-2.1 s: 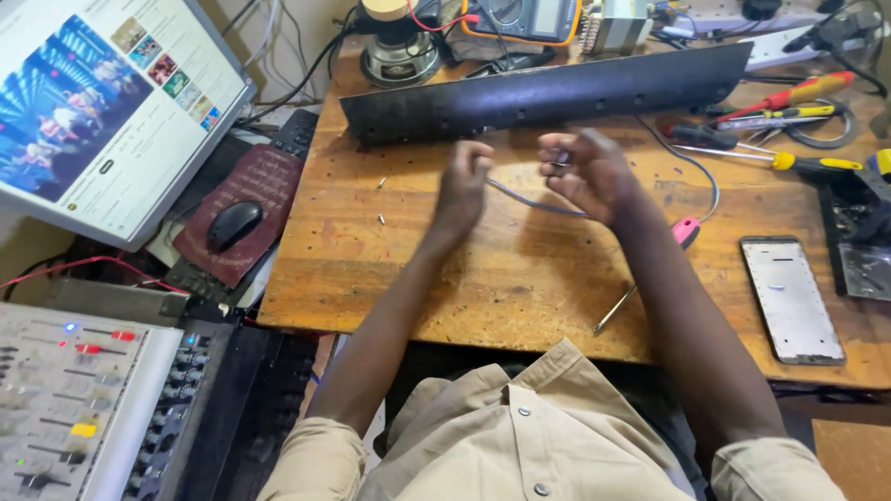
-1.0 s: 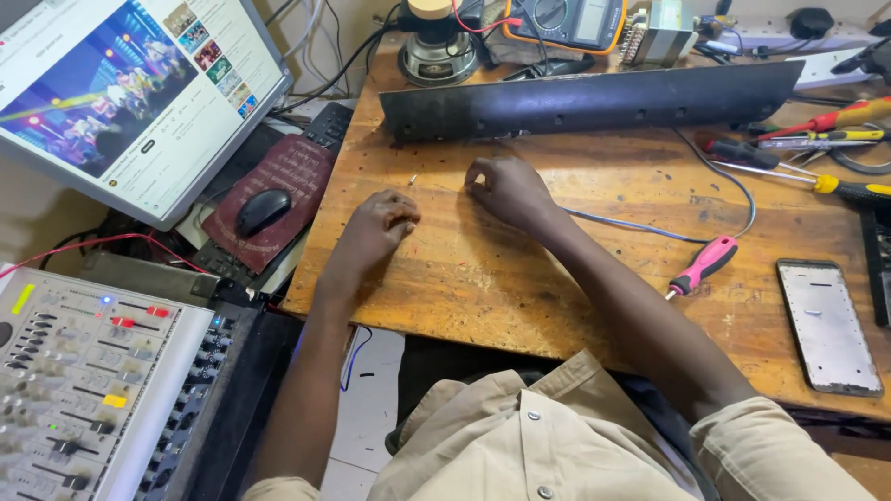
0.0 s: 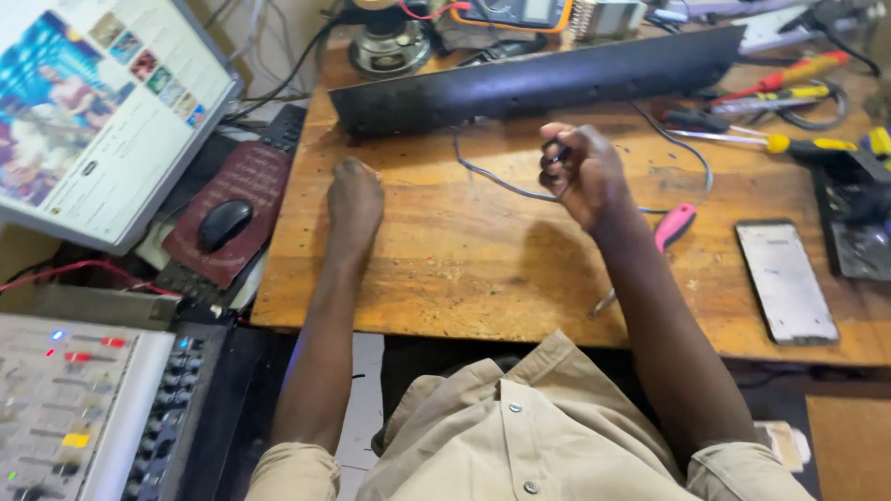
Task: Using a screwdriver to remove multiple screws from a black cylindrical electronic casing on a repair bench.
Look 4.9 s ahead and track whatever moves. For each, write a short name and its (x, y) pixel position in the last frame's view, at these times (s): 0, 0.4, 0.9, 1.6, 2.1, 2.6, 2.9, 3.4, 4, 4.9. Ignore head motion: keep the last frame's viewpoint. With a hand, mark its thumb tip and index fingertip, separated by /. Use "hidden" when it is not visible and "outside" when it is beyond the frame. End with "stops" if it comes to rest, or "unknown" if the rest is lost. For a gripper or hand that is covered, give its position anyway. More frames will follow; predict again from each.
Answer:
left hand: (373, 177)/(362, 175) (514, 167)/(517, 177) (793, 257)/(795, 268) (801, 253)/(791, 242) (798, 239)/(804, 246) (769, 211)/(781, 214) (749, 217)/(778, 205) (752, 221)/(781, 204) (750, 234)/(769, 209) (827, 225)/(842, 196)
right hand: (563, 136)/(546, 129) (826, 177)/(809, 167) (858, 225)/(859, 214) (863, 226)/(867, 217) (864, 222)/(869, 216) (858, 234)/(830, 211) (843, 243)/(809, 224) (822, 240)/(817, 216) (814, 229)/(809, 229) (857, 220)/(858, 212)

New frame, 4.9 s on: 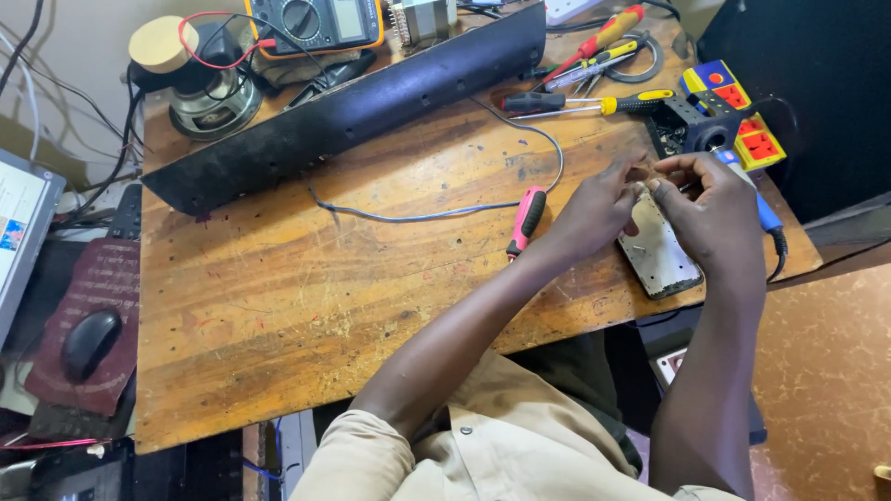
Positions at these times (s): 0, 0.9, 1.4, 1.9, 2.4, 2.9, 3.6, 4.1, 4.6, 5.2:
black cylindrical casing: (352, 111) (351, 111) (345, 137) (346, 139) (342, 143) (343, 146) (335, 152) (339, 148) (349, 143) (349, 151)
pink-handled screwdriver: (517, 246) (476, 251) (505, 191) (535, 190) (535, 195) (529, 210) (427, 246) (573, 181) (679, 149) (697, 164)
left hand: (639, 187)/(647, 154) (366, 145)/(351, 67) (366, 176)/(349, 106) (356, 169)/(345, 98) (354, 174)/(343, 100) (360, 143)/(347, 107) (354, 151)/(334, 105) (363, 186)/(348, 98) (374, 181)/(355, 98) (366, 189)/(356, 105)
right hand: (653, 182)/(655, 172) (492, 197)/(499, 176) (533, 121)/(519, 95) (531, 120)/(548, 97) (519, 141)/(537, 113) (509, 151)/(536, 117) (489, 139)/(492, 136) (620, 133)/(646, 133) (641, 130)/(675, 128) (640, 140)/(675, 136)

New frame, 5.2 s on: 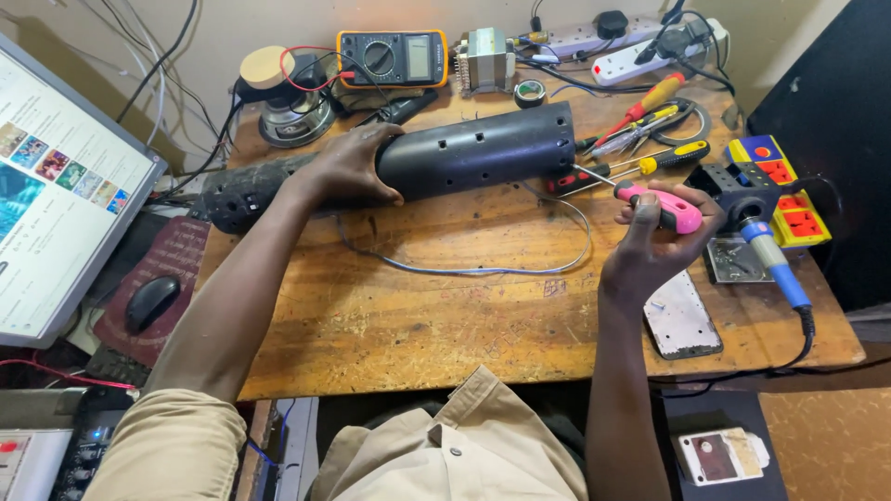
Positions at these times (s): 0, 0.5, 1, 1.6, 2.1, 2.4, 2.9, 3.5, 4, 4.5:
black cylindrical casing: (391, 167) (391, 166) (377, 175) (357, 191) (357, 190) (347, 188) (347, 189) (352, 194) (352, 202) (354, 206)
pink-handled screwdriver: (633, 193) (632, 193) (604, 165) (552, 117) (517, 98) (515, 94) (514, 103) (514, 114) (520, 111) (521, 113)
left hand: (400, 202)/(406, 130) (402, 205)/(403, 130) (386, 206)/(392, 136) (362, 206)/(380, 164) (466, 206)/(462, 147) (530, 136)/(540, 107) (535, 141)/(535, 121) (536, 143)/(542, 138) (544, 141)/(528, 135) (545, 139)/(525, 144)
right hand: (648, 189)/(683, 190) (649, 191)/(685, 191) (618, 178)/(657, 171) (539, 91)/(573, 74) (507, 102)/(508, 42) (504, 94)/(514, 47) (502, 89)/(507, 47) (539, 81)/(502, 65) (526, 67)/(515, 52) (503, 57)/(510, 41)

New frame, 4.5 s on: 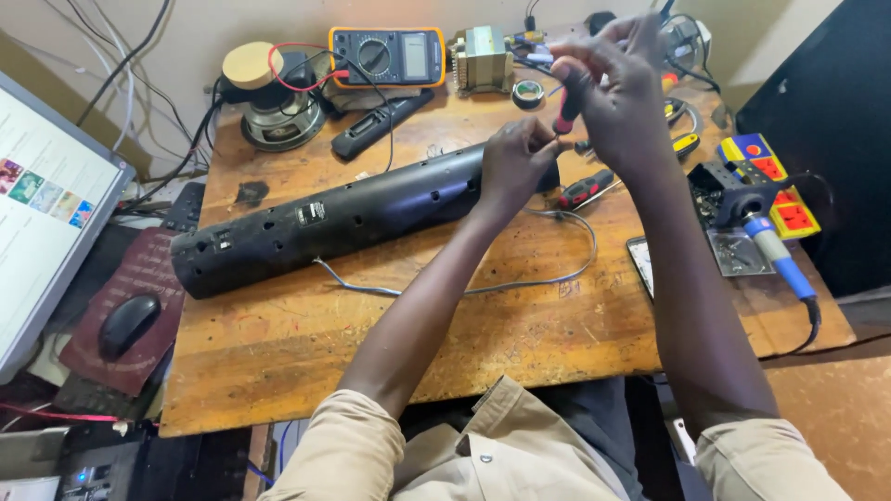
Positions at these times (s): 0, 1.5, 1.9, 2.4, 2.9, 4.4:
pink-handled screwdriver: (565, 120) (566, 114) (560, 127) (556, 125) (562, 122) (616, 95)
left hand: (566, 142)/(546, 147) (567, 144)/(567, 130) (559, 150)/(542, 155) (561, 149)/(559, 143) (551, 148)/(564, 134) (488, 207)/(462, 160)
right hand: (553, 63)/(553, 45) (570, 71)/(567, 48) (547, 65)/(552, 45) (567, 77)/(536, 42) (556, 80)/(534, 50) (665, 71)/(665, 11)

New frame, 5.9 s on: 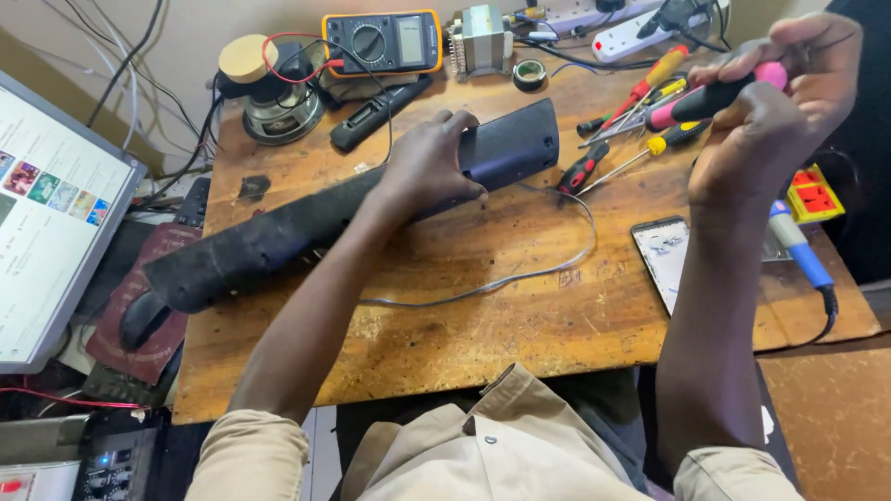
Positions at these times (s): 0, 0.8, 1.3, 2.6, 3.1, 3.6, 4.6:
pink-handled screwdriver: (671, 114) (624, 125) (573, 139) (573, 160) (591, 154) (572, 103) (577, 142)
left hand: (486, 202)/(474, 127) (475, 176)/(469, 116) (476, 200)/(465, 121) (478, 202)/(465, 128) (481, 202)/(468, 131) (482, 205)/(468, 146) (476, 207)/(470, 145)
right hand: (737, 114)/(776, 44) (669, 123)/(693, 77) (583, 143)/(565, 117) (578, 178)/(565, 142) (599, 164)/(612, 135) (581, 104)/(591, 65) (554, 153)/(538, 145)

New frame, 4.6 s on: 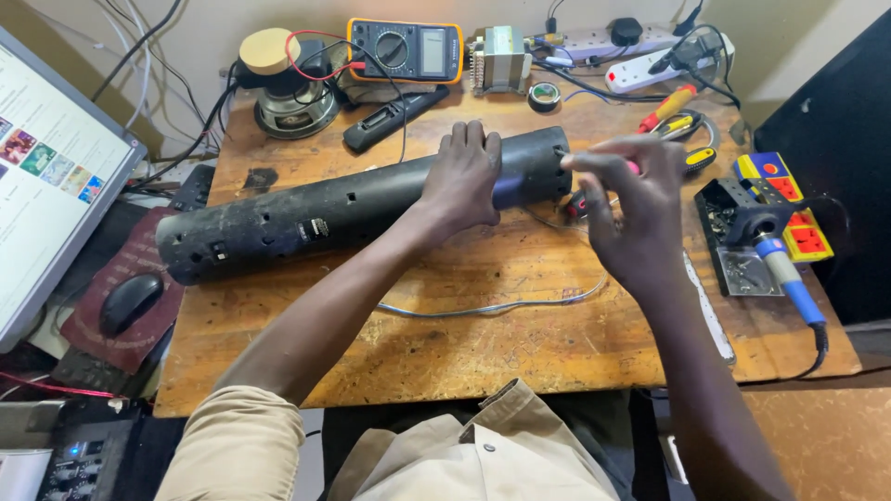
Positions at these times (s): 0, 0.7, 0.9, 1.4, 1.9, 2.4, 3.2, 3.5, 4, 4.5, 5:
black cylindrical casing: (366, 206) (375, 207) (375, 206) (375, 209) (378, 207) (376, 214) (358, 226) stops
pink-handled screwdriver: (607, 163) (567, 93) (528, 156) (417, 174) (366, 215) (298, 203) (299, 208) (292, 212) (296, 210) (300, 208) (294, 217)
left hand: (488, 218)/(489, 157) (493, 216)/(480, 165) (457, 219)/(462, 148) (328, 257)/(328, 181) (318, 246)/(319, 181) (338, 269)/(328, 191) (346, 215)/(341, 210) (337, 219)/(348, 201) (331, 223)/(331, 240) (347, 217)/(341, 220) (339, 216)/(350, 213)
right hand: (583, 171)/(569, 162) (581, 49)/(614, 44) (546, 112)/(585, 74) (414, 136)/(442, 97) (363, 201)/(382, 161) (272, 215)/(260, 157) (260, 191)/(254, 174) (269, 190)/(245, 178) (264, 134)/(255, 163) (251, 177)/(271, 164) (281, 189)/(247, 191)

